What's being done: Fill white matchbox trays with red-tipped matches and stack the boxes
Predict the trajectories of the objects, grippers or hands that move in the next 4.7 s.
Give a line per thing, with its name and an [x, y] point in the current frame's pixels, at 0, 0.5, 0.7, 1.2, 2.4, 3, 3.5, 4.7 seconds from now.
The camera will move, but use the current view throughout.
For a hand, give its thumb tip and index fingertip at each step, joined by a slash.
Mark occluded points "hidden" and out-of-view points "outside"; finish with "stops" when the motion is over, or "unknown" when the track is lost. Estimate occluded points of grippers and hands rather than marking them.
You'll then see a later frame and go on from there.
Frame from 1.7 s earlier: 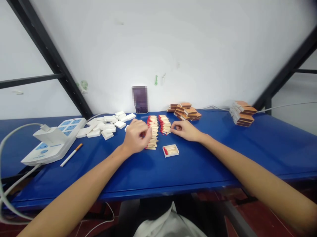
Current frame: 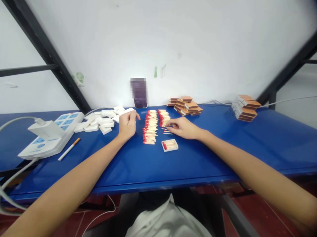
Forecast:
small bunch of red-tipped matches: [167, 132] [167, 132] [167, 132] [167, 132] [167, 133] [167, 134] [167, 133] [168, 143]
left hand: [136, 111]/[139, 121] [137, 112]/[141, 122] [138, 113]/[141, 123] [140, 114]/[142, 124] [141, 115]/[143, 125] [142, 115]/[143, 126] [145, 118]/[144, 129] [167, 152]/[163, 143]
right hand: [168, 129]/[165, 129] [170, 129]/[165, 128] [170, 129]/[165, 129] [170, 129]/[167, 130] [170, 130]/[170, 132] [168, 134]/[172, 134] [169, 134]/[172, 135] [171, 146]/[171, 147]

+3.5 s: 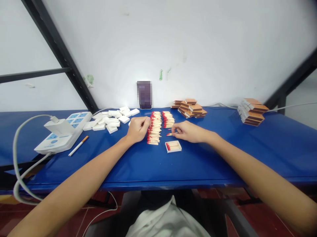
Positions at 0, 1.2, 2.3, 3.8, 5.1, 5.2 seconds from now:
small bunch of red-tipped matches: [171, 134] [172, 144] [174, 146] [174, 146] hidden hidden
left hand: [150, 119]/[149, 129] [170, 152]/[167, 144] [170, 152]/[169, 142] [169, 154]/[169, 144] [164, 138]/[167, 137] [164, 137]/[167, 137]
right hand: [173, 135]/[175, 136] [174, 147]/[174, 149] [173, 134]/[177, 136] [182, 139]/[184, 139] [177, 140]/[176, 140] [177, 139]/[177, 140]

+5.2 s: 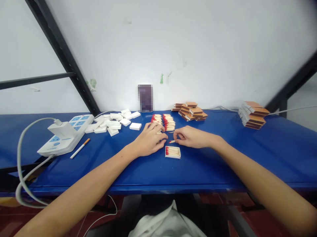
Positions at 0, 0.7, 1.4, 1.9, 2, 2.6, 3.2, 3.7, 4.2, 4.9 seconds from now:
white matchbox tray: [173, 152] [173, 152] [173, 152] [172, 152] [172, 151] [173, 150] [174, 148] [175, 148] [173, 144] [171, 146]
orange matchbox sleeve: [197, 111] [197, 111] [197, 111] [197, 111] [197, 111] [197, 111] [197, 111] [197, 111] [184, 124] [187, 137]
left hand: [165, 140]/[167, 140] [166, 141]/[167, 141] [167, 149]/[168, 143] [168, 156]/[174, 144] [168, 155]/[173, 146] [171, 156]/[171, 147] [172, 152]/[173, 148] [172, 152]/[177, 147] [170, 148]/[172, 140] [171, 151]/[173, 143]
right hand: [178, 142]/[178, 143] [178, 139]/[179, 141] [179, 148]/[179, 149] [179, 150]/[179, 151] [178, 150]/[179, 150] [175, 149]/[178, 149] [175, 143]/[181, 142] [196, 114]/[191, 108] [182, 129]/[176, 128] [185, 143]/[176, 143]

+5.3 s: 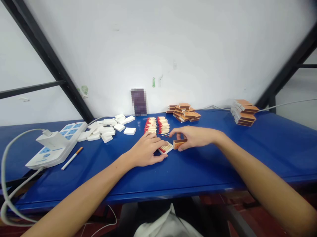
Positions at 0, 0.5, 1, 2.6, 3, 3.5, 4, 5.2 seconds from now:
orange matchbox sleeve: [180, 144] [181, 145] [181, 144] [255, 106] [250, 108] stops
white matchbox tray: [130, 131] [130, 131] [130, 131] [130, 131] [130, 131] [131, 131] [136, 128] [184, 171]
left hand: [166, 156]/[168, 147] [167, 157]/[168, 148] [167, 155]/[170, 145] [133, 123]/[131, 127] [132, 126]/[131, 128] [136, 126]/[136, 128] [136, 124]/[139, 129] [188, 179]/[190, 166]
right hand: [178, 151]/[170, 140] [175, 144]/[174, 143] [183, 153]/[175, 144] [245, 109]/[249, 105] [249, 116]/[251, 114] [202, 120]/[199, 120] [173, 133]/[173, 134] [188, 117]/[185, 110]

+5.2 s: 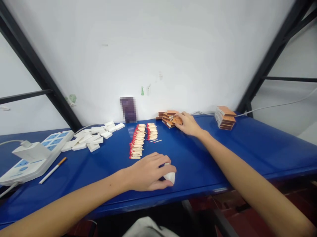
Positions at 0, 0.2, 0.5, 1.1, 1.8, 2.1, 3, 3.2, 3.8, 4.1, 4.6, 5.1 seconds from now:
white matchbox tray: [170, 176] [169, 172] [166, 169] [166, 169] [170, 167] [168, 169] [163, 165] stops
orange matchbox sleeve: [177, 121] [172, 137] [171, 138] hidden hidden hidden hidden hidden hidden hidden hidden hidden
left hand: [173, 184]/[175, 172] [168, 179]/[173, 165] [156, 160]/[159, 156] [149, 149]/[150, 143] [161, 176]/[174, 178] [158, 179]/[164, 171] [150, 150]/[150, 153] [144, 143]/[135, 152] [139, 138]/[134, 147] [140, 139]/[139, 146] [142, 141]/[144, 140] [149, 151]/[149, 141]
right hand: [175, 123]/[173, 117] [172, 139]/[165, 131] [166, 135]/[165, 131] [161, 137]/[161, 139] [163, 139]/[162, 140] [161, 140]/[162, 142] [157, 141]/[158, 143] [157, 142]/[159, 144] [156, 143]/[156, 143] stops

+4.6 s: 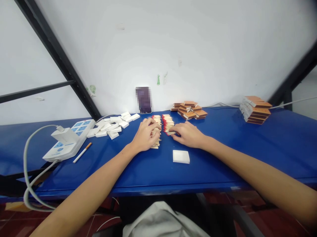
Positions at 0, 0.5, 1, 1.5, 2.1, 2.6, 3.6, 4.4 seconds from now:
left hand: [159, 131]/[161, 131] [166, 141]/[165, 131] stops

